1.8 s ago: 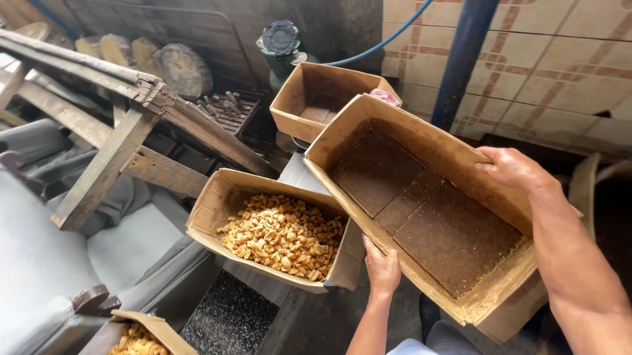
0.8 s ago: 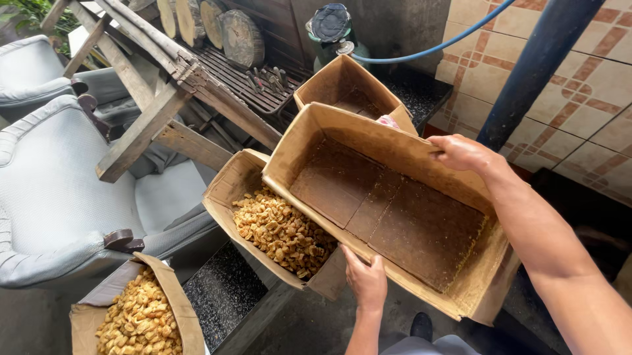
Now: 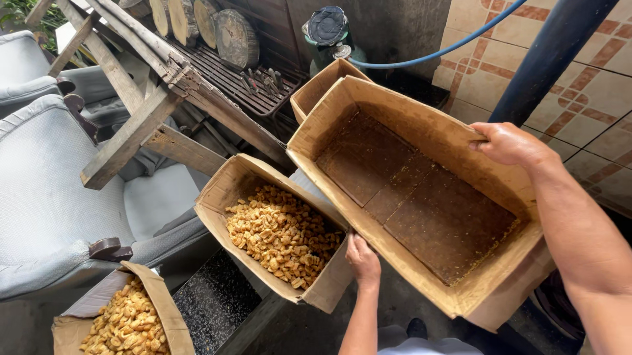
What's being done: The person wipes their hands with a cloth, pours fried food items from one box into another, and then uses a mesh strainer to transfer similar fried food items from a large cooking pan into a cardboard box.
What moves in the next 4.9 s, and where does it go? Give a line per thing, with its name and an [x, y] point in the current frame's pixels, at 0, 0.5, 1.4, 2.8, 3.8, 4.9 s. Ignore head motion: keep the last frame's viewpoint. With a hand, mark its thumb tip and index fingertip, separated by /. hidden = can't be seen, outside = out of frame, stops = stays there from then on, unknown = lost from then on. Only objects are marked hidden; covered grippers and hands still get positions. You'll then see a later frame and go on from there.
large empty cardboard box: [420, 197] [370, 188] [366, 165] [365, 170] [365, 170] [332, 212]
cardboard box of fried pieces: [276, 233] [276, 233] [276, 233] [277, 235] [221, 279] [213, 302]
left hand: [359, 233]/[355, 223] [325, 209]/[314, 211] [315, 195]/[305, 189] [257, 264]/[244, 255] [187, 312]/[176, 303] [211, 261]/[206, 256]
right hand: [470, 148]/[470, 129] [416, 144]/[415, 129] [386, 113]/[382, 99] [323, 202]/[315, 187] [248, 232]/[252, 233] [260, 219]/[249, 199]

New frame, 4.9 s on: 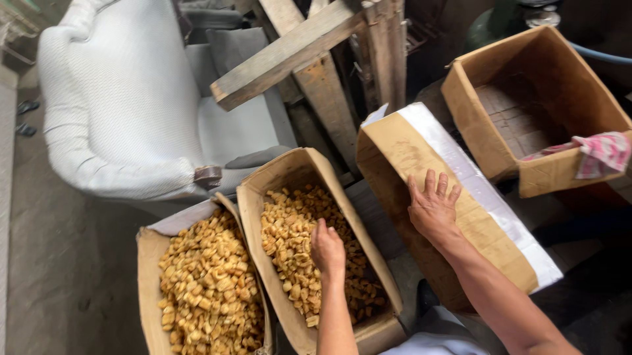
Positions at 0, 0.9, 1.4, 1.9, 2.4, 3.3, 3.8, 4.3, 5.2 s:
large empty cardboard box: [454, 207] [442, 232] [418, 230] [401, 238] [408, 245] [424, 219] [424, 219] [424, 219] hidden
pink and white striped cloth: [600, 155] [600, 155] [600, 155] [600, 155] [600, 155] [600, 155] [580, 193] [564, 196] outside
left hand: [330, 229]/[320, 220] [403, 240]/[394, 226] [388, 254]/[376, 241] [372, 259]/[359, 247] [429, 245]/[423, 230] [624, 260]/[629, 241] [609, 213]/[620, 193] [589, 192]/[583, 190] outside
right hand: [414, 199]/[410, 174] [505, 187]/[498, 166] [466, 183]/[454, 166] [440, 196]/[438, 177] [486, 233]/[489, 215] outside outside outside outside

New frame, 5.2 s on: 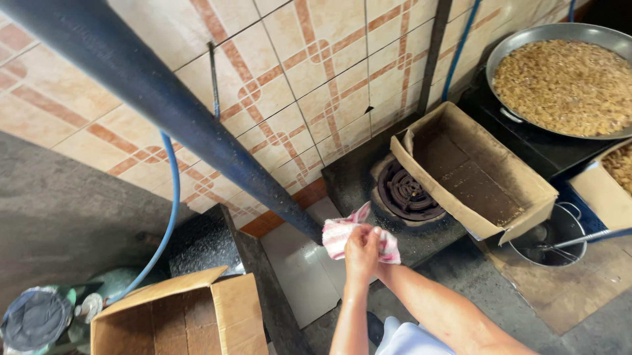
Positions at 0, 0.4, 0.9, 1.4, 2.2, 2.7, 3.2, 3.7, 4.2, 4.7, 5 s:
pink and white striped cloth: [355, 237] [359, 228] [368, 215] [368, 231] [393, 226] [366, 225] [393, 235] [373, 224] [377, 231] [380, 226] [366, 218]
left hand: [380, 232]/[374, 228] [363, 208]/[333, 199] [402, 239]/[398, 214] [365, 200]/[346, 188] [389, 232]/[390, 219] [375, 216]/[383, 210] [391, 213]/[410, 213] [388, 220]/[384, 210] [392, 214]/[392, 208] [389, 205]/[393, 202] [371, 196]/[378, 195]
right hand: [355, 222]/[332, 225] [358, 213]/[335, 218] [388, 182]/[361, 192] [382, 211]/[363, 204] [399, 211]/[393, 187] [397, 235]/[390, 210] [399, 200]/[385, 197] [396, 216]/[399, 201] [401, 201]/[376, 204] [399, 194]/[371, 198] [405, 218]/[380, 231]

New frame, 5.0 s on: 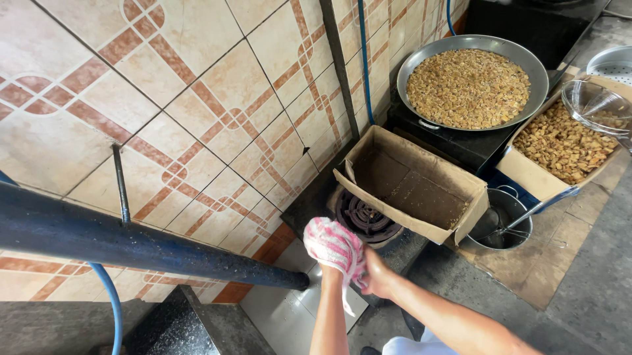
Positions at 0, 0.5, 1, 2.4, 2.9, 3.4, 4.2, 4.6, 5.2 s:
pink and white striped cloth: [335, 248] [335, 240] [344, 224] [329, 240] [307, 254] [266, 331] outside outside outside
left hand: [330, 228]/[337, 224] [325, 224]/[339, 217] [373, 237]/[354, 217] [345, 237]/[332, 232] [316, 263]/[307, 254] [283, 343]/[284, 346] outside outside [217, 354]/outside
right hand: [365, 241]/[348, 259] [341, 228]/[335, 232] [343, 220]/[335, 229] [337, 228]/[325, 239] [307, 253]/[309, 263] [261, 339]/[276, 339] [190, 345]/[188, 335] outside outside

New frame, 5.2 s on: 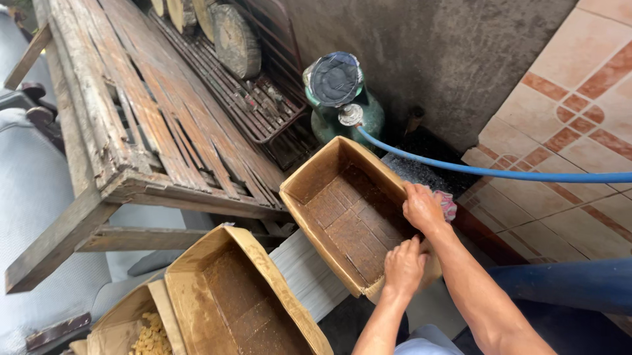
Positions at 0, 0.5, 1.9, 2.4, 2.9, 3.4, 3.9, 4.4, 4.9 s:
left hand: [424, 256]/[415, 237] [340, 229]/[328, 217] outside outside unknown
right hand: [407, 202]/[404, 185] [355, 209]/[357, 187] outside outside unknown

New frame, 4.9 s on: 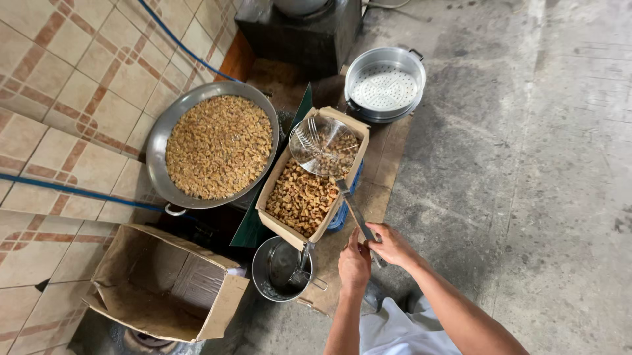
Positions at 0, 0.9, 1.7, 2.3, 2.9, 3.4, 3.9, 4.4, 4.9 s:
long-handled wire mesh strainer: [323, 146] [335, 142] [290, 133] [259, 126] [240, 116] [230, 111] [212, 113] [197, 139] [195, 146]
left hand: [366, 246]/[358, 229] [365, 231]/[356, 222] [346, 187]/[334, 175] [302, 177]/[293, 166] [291, 155]/[280, 148] [290, 149]/[282, 145] [266, 155]/[256, 147] [252, 171]/[244, 166] [225, 174]/[200, 172]
right hand: [368, 243]/[368, 224] [361, 222]/[371, 214] [363, 186]/[359, 175] [315, 154]/[313, 146] [293, 135]/[292, 130] [280, 123]/[277, 117] [263, 124]/[263, 120] [252, 138]/[251, 135] [252, 137]/[250, 134]

